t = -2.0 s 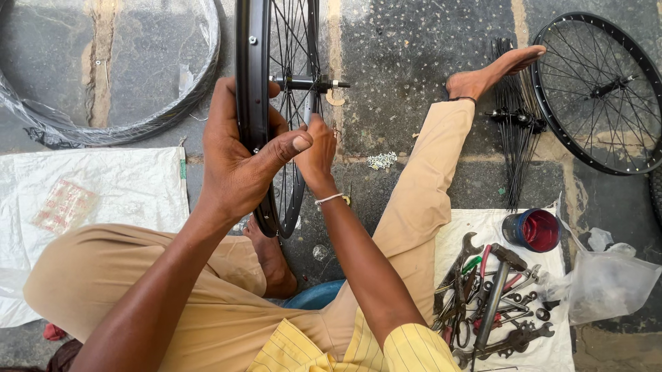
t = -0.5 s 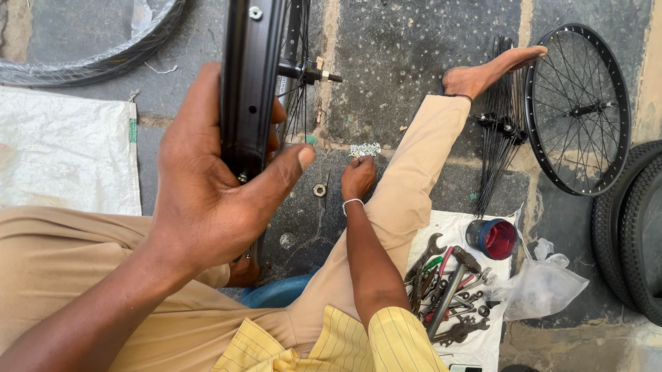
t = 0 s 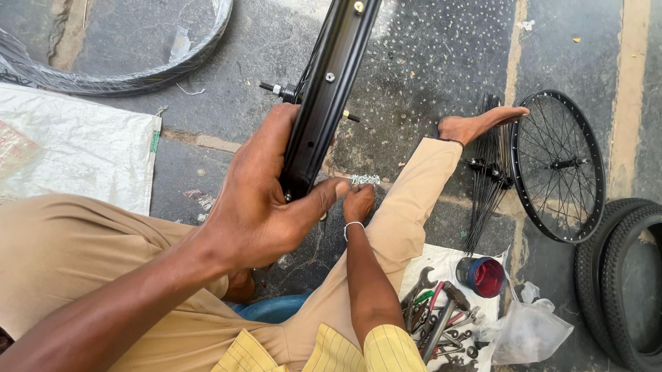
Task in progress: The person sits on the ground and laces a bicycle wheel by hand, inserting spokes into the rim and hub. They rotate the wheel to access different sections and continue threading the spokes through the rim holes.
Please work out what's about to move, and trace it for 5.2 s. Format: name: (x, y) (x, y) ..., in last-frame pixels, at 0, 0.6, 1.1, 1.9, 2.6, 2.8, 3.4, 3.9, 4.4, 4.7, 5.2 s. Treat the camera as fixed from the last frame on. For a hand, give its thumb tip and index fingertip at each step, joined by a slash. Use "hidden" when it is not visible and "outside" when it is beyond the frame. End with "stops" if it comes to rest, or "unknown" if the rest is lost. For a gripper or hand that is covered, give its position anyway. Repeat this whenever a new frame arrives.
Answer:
black spoked bicycle wheel: (321, 98) (324, 103) (309, 102) (327, 76) (321, 119) (328, 123) (324, 125) (330, 113) (320, 115) (340, 111) (349, 105)
small silver spoke nipple: hidden (404, 127) hidden hidden hidden hidden hidden (280, 128) hidden hidden hidden
left hand: (341, 179)/(325, 125) (365, 185)/(343, 146) (370, 184)/(344, 144) (328, 120)/(320, 106) (267, 115)/(277, 72) (265, 116)/(273, 75) (256, 120)/(262, 76) (293, 151)/(257, 85) (349, 152)/(334, 104) (389, 142)/(361, 81) (384, 178)/(352, 143)
right hand: (356, 180)/(362, 181) (422, 134)/(421, 121) (362, 148)/(362, 114) (363, 120)/(353, 105) (276, 122)/(239, 103) (283, 129)/(260, 114) (297, 123)/(252, 141) (337, 89)/(321, 71) (334, 103)/(335, 87) (385, 155)/(387, 154) (341, 191)/(349, 192)

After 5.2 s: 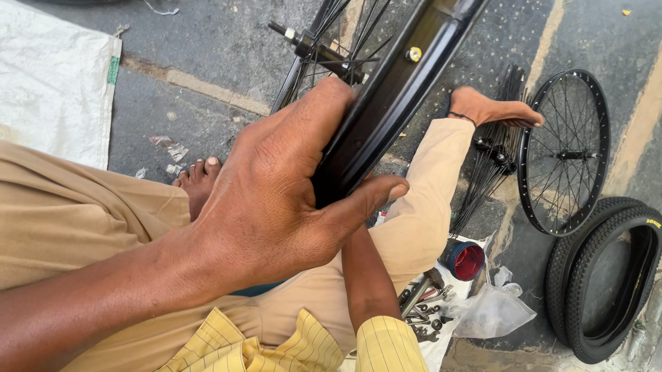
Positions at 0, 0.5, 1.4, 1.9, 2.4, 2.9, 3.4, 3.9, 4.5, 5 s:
black spoked bicycle wheel: (367, 72) (373, 70) (327, 77) (324, 71) (330, 50) (375, 94) (372, 91) (361, 88) (354, 90) (298, 107)
left hand: (399, 185)/(364, 131) (399, 188)/(357, 145) (408, 187)/(367, 144) (397, 193)/(359, 143) (303, 107)/(319, 35) (287, 98)/(298, 30) (274, 99)/(284, 37) (271, 100)/(278, 33) (285, 96)/(253, 97) (326, 60)/(300, 94)
right hand: (334, 157)/(343, 158) (346, 144)/(352, 146) (394, 150)/(410, 97) (370, 160)/(412, 77) (336, 128)/(322, 62) (293, 117)/(296, 58) (294, 115)/(260, 77) (269, 99)/(249, 60) (347, 105)/(366, 78) (256, 208)/(261, 189)

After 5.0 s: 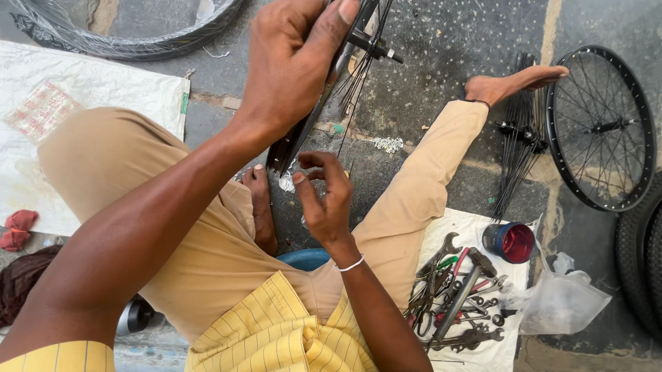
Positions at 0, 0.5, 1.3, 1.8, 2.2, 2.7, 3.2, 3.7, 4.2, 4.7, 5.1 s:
black spoked bicycle wheel: (333, 52) (334, 73) (332, 82) (327, 61) (334, 30) (349, 15) (361, 26) (370, 44) (371, 36) (373, 39) (369, 9)
right hand: (305, 173)/(307, 158) (292, 176)/(297, 164) (294, 166)/(300, 158) (304, 155)/(298, 160) (305, 128)/(301, 125) (306, 133)/(302, 122) (365, 112)/(360, 105) (326, 87)/(343, 85) (344, 81)/(342, 92) (353, 79)/(357, 39) (395, 140)/(407, 135)

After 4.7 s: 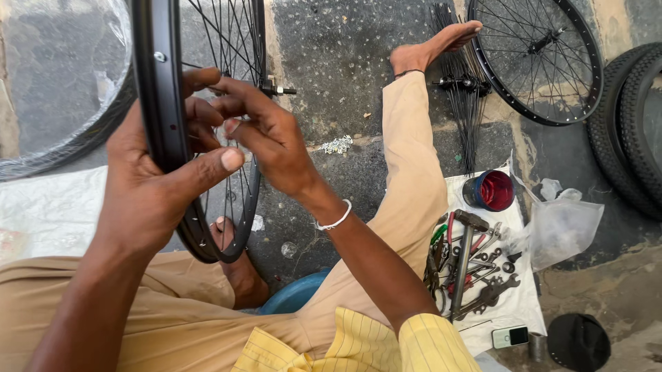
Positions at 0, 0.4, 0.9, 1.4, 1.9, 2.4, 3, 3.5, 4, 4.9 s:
black spoked bicycle wheel: (205, 93) (196, 62) (176, 55) (193, 55) (170, 86) (168, 95) (164, 96) (160, 68) (196, 84) (196, 85)
left hand: (239, 155)/(208, 92) (229, 136)/(182, 107) (221, 142)/(181, 115) (255, 141)/(223, 118) (270, 147)/(232, 128) (264, 144)/(228, 123) (242, 130)/(226, 121) (143, 96)/(141, 41) (148, 104)/(154, 60) (148, 102)/(150, 59)
right hand: (228, 124)/(214, 85) (339, 137)/(348, 128) (335, 145)/(339, 143) (344, 101)/(336, 94) (214, 106)/(198, 67) (218, 117)/(194, 63) (223, 112)/(234, 110) (212, 114)/(180, 79) (190, 129)/(157, 87) (198, 122)/(169, 78)

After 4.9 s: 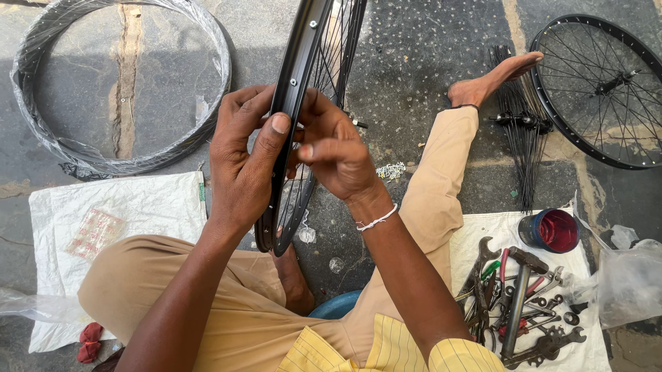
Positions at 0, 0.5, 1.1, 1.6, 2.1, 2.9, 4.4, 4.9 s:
black spoked bicycle wheel: (308, 112) (319, 77) (320, 83) (319, 105) (325, 78) (292, 98) (310, 83) (311, 86)
left hand: (280, 122)/(282, 91) (324, 124)/(294, 88) (357, 126)/(336, 93) (354, 138)/(323, 119) (364, 139)/(331, 119) (363, 133)/(334, 124) (299, 103)/(298, 70) (300, 103)/(299, 66)
right hand: (303, 140)/(284, 105) (325, 110)/(322, 83) (354, 118)/(358, 87) (394, 186)/(401, 182) (396, 170)/(390, 170) (343, 115)/(329, 80) (328, 108)/(312, 87) (327, 103)/(310, 85)

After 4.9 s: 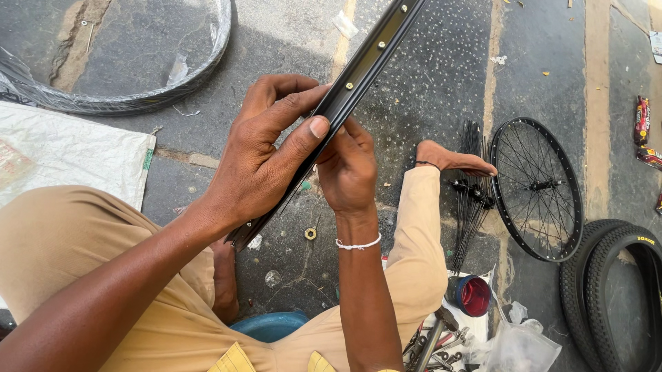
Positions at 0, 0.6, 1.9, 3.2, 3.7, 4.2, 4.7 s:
left hand: (320, 128)/(329, 89) (322, 129)/(329, 89) (319, 122)/(304, 145) (335, 150)/(304, 130) (343, 162)/(319, 138) (338, 165)/(317, 142) (337, 165)/(316, 140)
right hand: (338, 132)/(327, 107) (338, 132)/(326, 107) (377, 99)/(384, 86) (328, 159)/(322, 161) (323, 147)/(324, 149) (336, 151)/(327, 150) (335, 152)/(331, 161)

